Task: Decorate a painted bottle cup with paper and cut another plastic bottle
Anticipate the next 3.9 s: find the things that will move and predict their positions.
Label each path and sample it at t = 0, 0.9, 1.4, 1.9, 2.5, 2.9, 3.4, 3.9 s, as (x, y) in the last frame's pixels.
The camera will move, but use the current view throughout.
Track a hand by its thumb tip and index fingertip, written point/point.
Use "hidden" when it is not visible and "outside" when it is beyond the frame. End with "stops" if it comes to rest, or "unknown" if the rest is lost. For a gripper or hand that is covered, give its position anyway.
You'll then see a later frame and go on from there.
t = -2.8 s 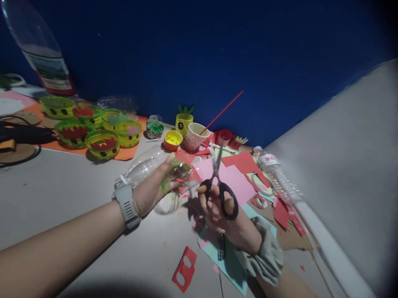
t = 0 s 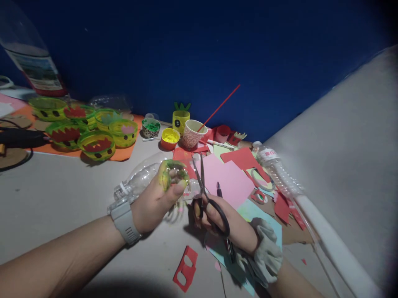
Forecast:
left hand: (184, 178)/(185, 173) (191, 199)/(193, 192) (192, 194)/(188, 195) (189, 187)/(189, 173) (182, 166)/(190, 177) (183, 167)/(189, 181) (190, 171)/(189, 179) (167, 160)/(188, 174)
right hand: (203, 203)/(200, 220) (205, 226)/(188, 211) (198, 218)/(200, 219) (194, 202)/(202, 216) (198, 211)/(198, 215) (191, 213)/(199, 215) (193, 206)/(204, 216) (195, 202)/(208, 215)

